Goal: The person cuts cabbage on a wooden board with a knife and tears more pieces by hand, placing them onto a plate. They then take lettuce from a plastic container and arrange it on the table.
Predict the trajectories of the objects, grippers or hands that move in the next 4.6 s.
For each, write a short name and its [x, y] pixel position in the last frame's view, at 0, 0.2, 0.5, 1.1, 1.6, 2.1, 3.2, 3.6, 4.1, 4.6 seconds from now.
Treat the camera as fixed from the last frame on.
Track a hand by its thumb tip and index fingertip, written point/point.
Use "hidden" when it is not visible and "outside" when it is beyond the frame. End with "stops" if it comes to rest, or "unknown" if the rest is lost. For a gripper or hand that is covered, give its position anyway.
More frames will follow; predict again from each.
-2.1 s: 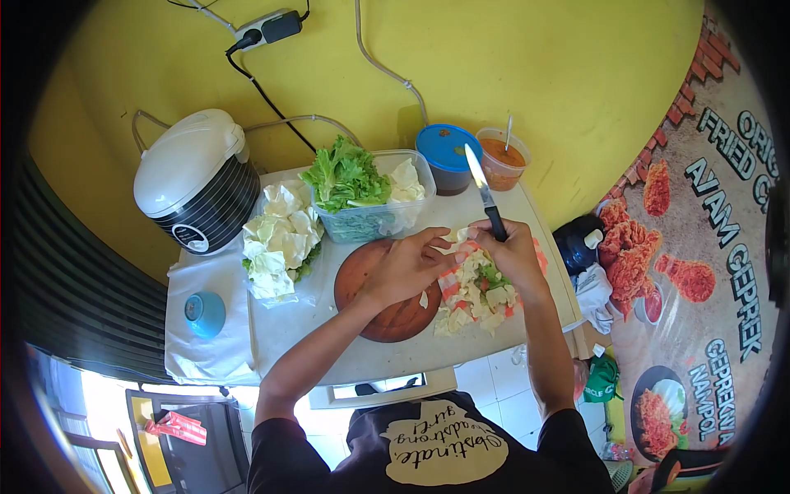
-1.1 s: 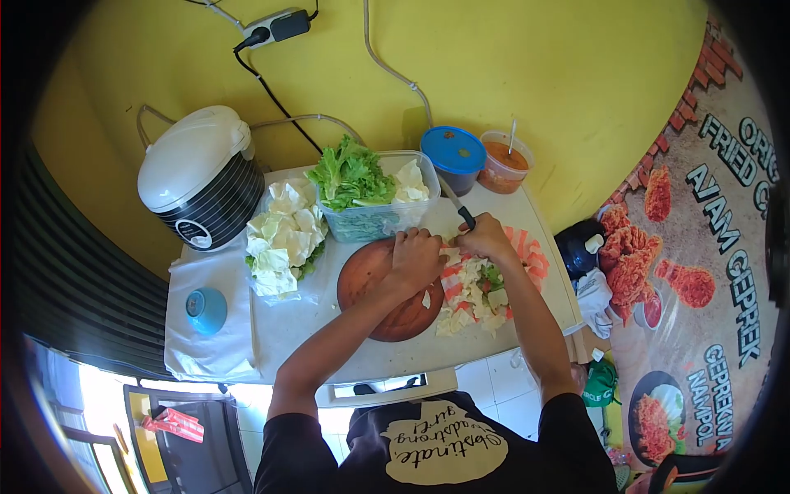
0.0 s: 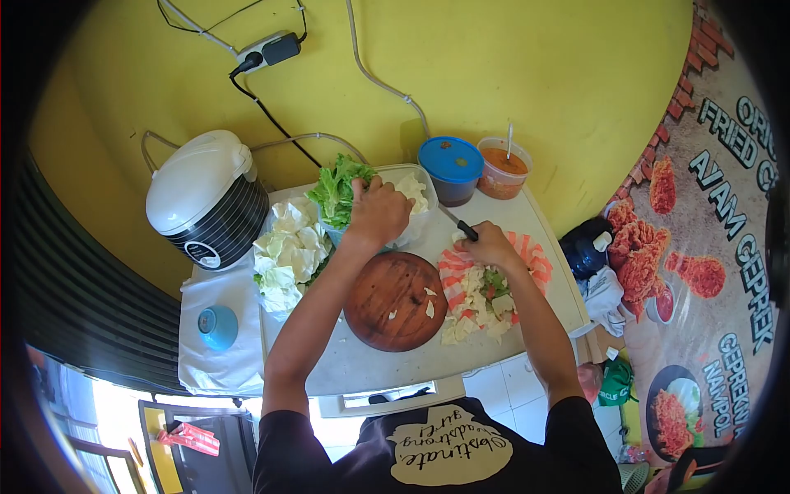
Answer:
black-handled knife: [456, 221] [470, 205] [459, 197] [457, 153] [487, 253] [497, 250] [504, 267] [485, 253] [499, 259] [479, 297]
small pale cabbage scrap: hidden [469, 227] [449, 233] [399, 212] hidden hidden hidden hidden hidden hidden
small pale cabbage scrap: hidden hidden hidden hidden hidden hidden [496, 292] [465, 282] [413, 192] hidden
left hand: [407, 201]/[393, 209] [414, 207]/[399, 210] [444, 249]/[444, 227] [397, 220]/[390, 208] [421, 206]/[417, 194] [461, 280]/[458, 266] [447, 272]/[446, 255] [457, 288]/[455, 280] [415, 196]/[403, 189] [443, 217]/[395, 227]
right hand: [458, 245]/[468, 249] [468, 231]/[478, 242] [453, 235]/[469, 244] [434, 178]/[438, 182] [487, 275]/[479, 259] [492, 267]/[491, 256] [495, 296]/[504, 291] [467, 287]/[471, 285] [484, 286]/[476, 282] [472, 332]/[470, 317]

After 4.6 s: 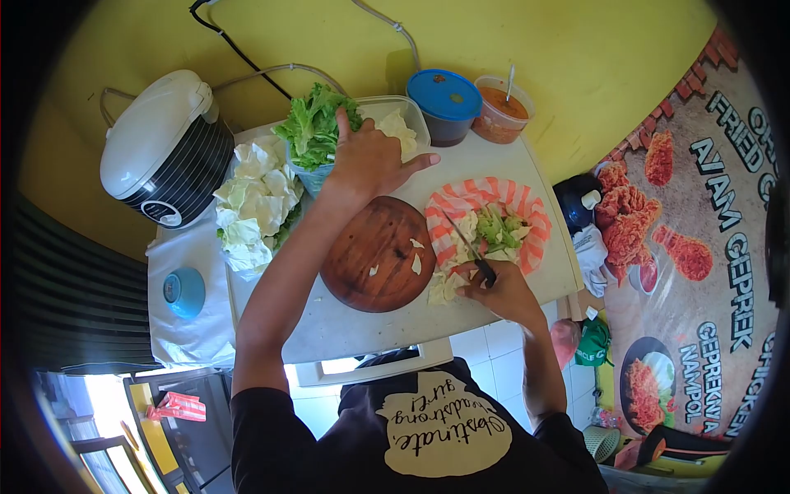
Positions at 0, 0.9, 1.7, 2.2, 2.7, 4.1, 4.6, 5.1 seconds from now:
black-handled knife: [473, 252] [508, 217] [500, 241] [500, 271] [498, 250] [398, 183] [444, 100] [407, 176]
small pale cabbage scrap: hidden hidden hidden [488, 286] [480, 267] [368, 226] [362, 221] [378, 211]
left hand: [437, 159]/[378, 169] [418, 188]/[419, 173] [433, 144]/[391, 166] [438, 241]/[445, 227] [479, 273]/[480, 254] [375, 238]/[369, 212] [365, 234]/[363, 210] [376, 234]/[354, 188]
right hand: [463, 292]/[461, 274] [484, 238]/[470, 245] [483, 266]/[475, 269] [496, 299]/[500, 279] [473, 287]/[487, 273] [384, 214]/[385, 206] [411, 130]/[415, 126] [389, 209]/[384, 189]

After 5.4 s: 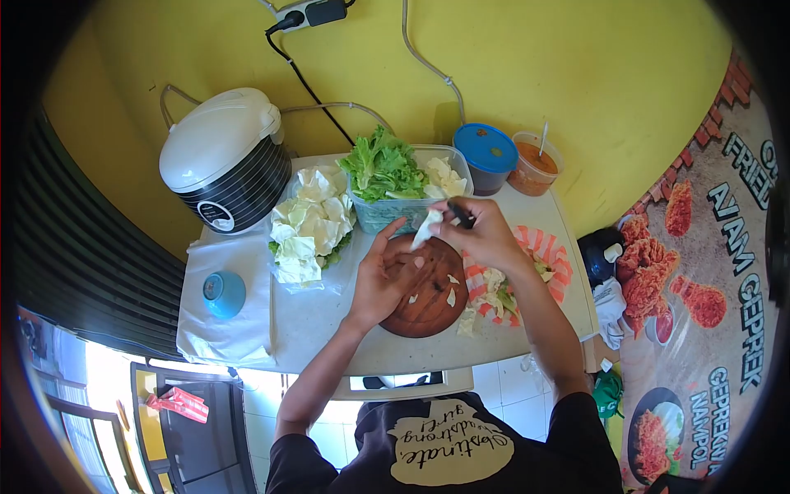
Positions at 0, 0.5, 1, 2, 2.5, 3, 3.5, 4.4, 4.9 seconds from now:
black-handled knife: [454, 207] [469, 227] [494, 186] [477, 310] [490, 323] [503, 290] [518, 300] [531, 251] [483, 253]
thin pale cabbage strip: [467, 321] [467, 321] [467, 321] [469, 321] [458, 321] [445, 152] hidden hidden hidden
crumpled white cabbage piece: hidden hidden hidden hidden hidden hidden hidden [493, 268] [447, 273]
left hand: [420, 263]/[405, 223] [433, 303]/[433, 288] [451, 303]/[451, 294] [438, 263]/[445, 251] [450, 334]/[454, 306] [441, 160]/[444, 134] [433, 194]/[437, 180] [471, 274]/[469, 245] [444, 291]/[450, 267]
right hand: [431, 230]/[432, 209] [459, 253]/[459, 245] [472, 214]/[475, 215] [473, 330]/[482, 325] [466, 335]/[470, 328] [499, 308]/[509, 295] [509, 310]/[515, 301] [489, 271]/[494, 277] [449, 287]/[454, 265]

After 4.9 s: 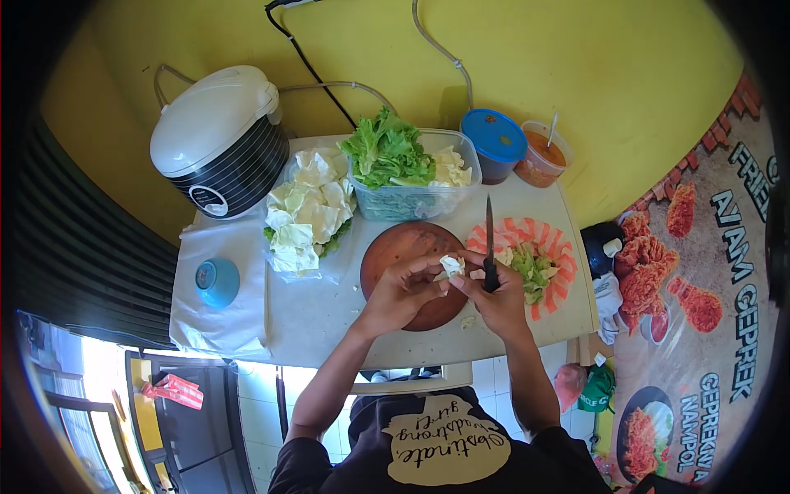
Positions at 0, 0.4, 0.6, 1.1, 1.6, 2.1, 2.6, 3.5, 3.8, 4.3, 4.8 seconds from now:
black-handled knife: [490, 247] [503, 162] [482, 133] [443, 233] [513, 161] [470, 140] [443, 156] [495, 168] [511, 176] [579, 255] [536, 263]
crumpled white cabbage piece: [452, 267] [400, 254] [401, 257] [424, 268] [469, 178] [460, 171] hidden hidden hidden hidden hidden
left hand: [449, 286]/[456, 260] [405, 267]/[407, 260] [403, 268]/[403, 259] [416, 279]/[415, 259] [405, 284]/[403, 264] [411, 295]/[410, 288] [409, 295]/[407, 289] [437, 299]/[439, 283] [469, 329]/[468, 317] [488, 309]/[490, 303] [476, 300]/[480, 295]
right hand: [454, 281]/[459, 258] [470, 190]/[482, 175] [458, 153]/[475, 136] [431, 264]/[431, 262] [474, 184]/[474, 184] [466, 158]/[468, 162] [438, 171]/[454, 185] [458, 199]/[457, 189] [488, 203]/[483, 194] [552, 269]/[549, 262] [537, 281]/[539, 269]

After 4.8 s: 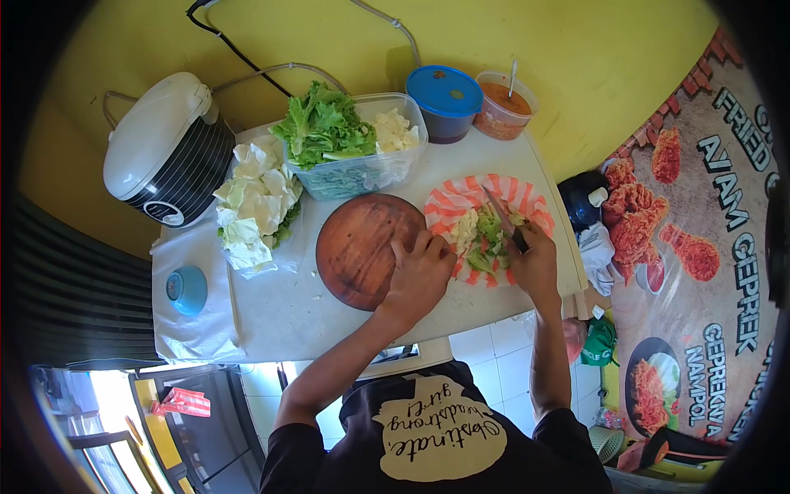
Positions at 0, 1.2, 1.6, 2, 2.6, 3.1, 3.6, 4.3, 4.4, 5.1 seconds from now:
black-handled knife: [506, 222] [421, 172] [404, 264] [439, 262] [449, 230] [337, 241] [414, 169] [398, 106] [376, 149] [415, 137]
pale green cabbage piece: hidden hidden hidden hidden [246, 227] [273, 250] [370, 179] [371, 118] stops
white square cabbage piece: hidden hidden hidden hidden hidden hidden hidden [291, 223] [305, 225] [381, 158]
left hand: [443, 270]/[447, 264] [310, 289]/[302, 271] [320, 281]/[320, 274] [391, 304]/[391, 285] [255, 240]/[232, 214] [259, 241]/[260, 227] [278, 238]/[263, 219] [277, 232]/[274, 221] [287, 228]/[294, 221] [281, 245]/[269, 230]
right hand: [510, 242]/[510, 229] [421, 179]/[416, 163] [403, 273]/[400, 262] [411, 284]/[411, 278] [444, 243]/[441, 234] [344, 251]/[340, 234] [386, 194]/[389, 186] [392, 121]/[393, 116] [373, 156]/[372, 149] [387, 162]/[390, 157]

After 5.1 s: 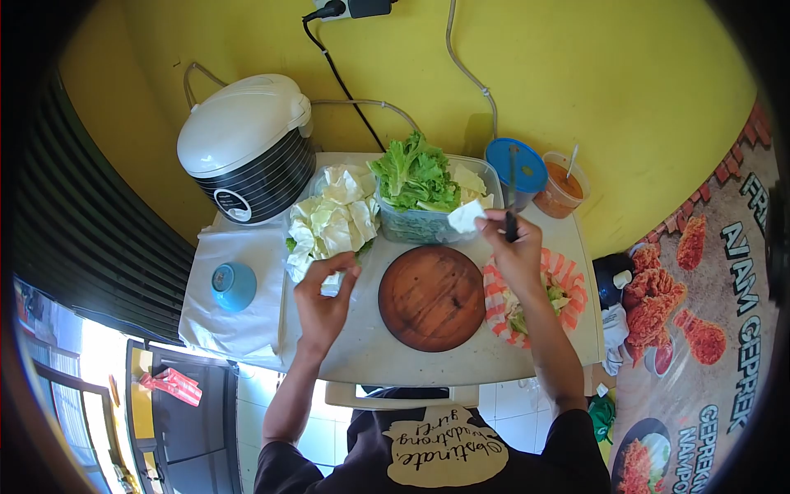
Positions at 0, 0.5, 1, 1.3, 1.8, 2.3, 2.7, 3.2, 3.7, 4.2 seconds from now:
black-handled knife: [511, 210] [482, 185] [533, 214] [550, 282] [536, 273] [539, 293] [539, 293] [533, 269] [545, 286] [546, 283]
white square cabbage piece: [467, 217] [470, 198] [475, 205] stops
broad flat cabbage leaf: hidden hidden hidden hidden [314, 272] [292, 274] [396, 295] [421, 293] [433, 297] [432, 297]
left hand: [359, 272]/[351, 256] [327, 281]/[307, 252] [326, 281]/[308, 249] [324, 276]/[306, 245] [314, 282]/[301, 264] [305, 263]/[290, 263] [382, 283]/[382, 277] [414, 305]/[413, 285] [415, 309]/[417, 287] [417, 314]/[414, 287]
right hand: [474, 223]/[475, 219] [480, 196]/[482, 192] [530, 247]/[534, 227] [554, 299]/[557, 278] [539, 281]/[536, 265] [480, 281]/[471, 268] [415, 296]/[412, 267] [526, 289]/[528, 272] [549, 313]/[555, 297] [557, 308]/[566, 287]

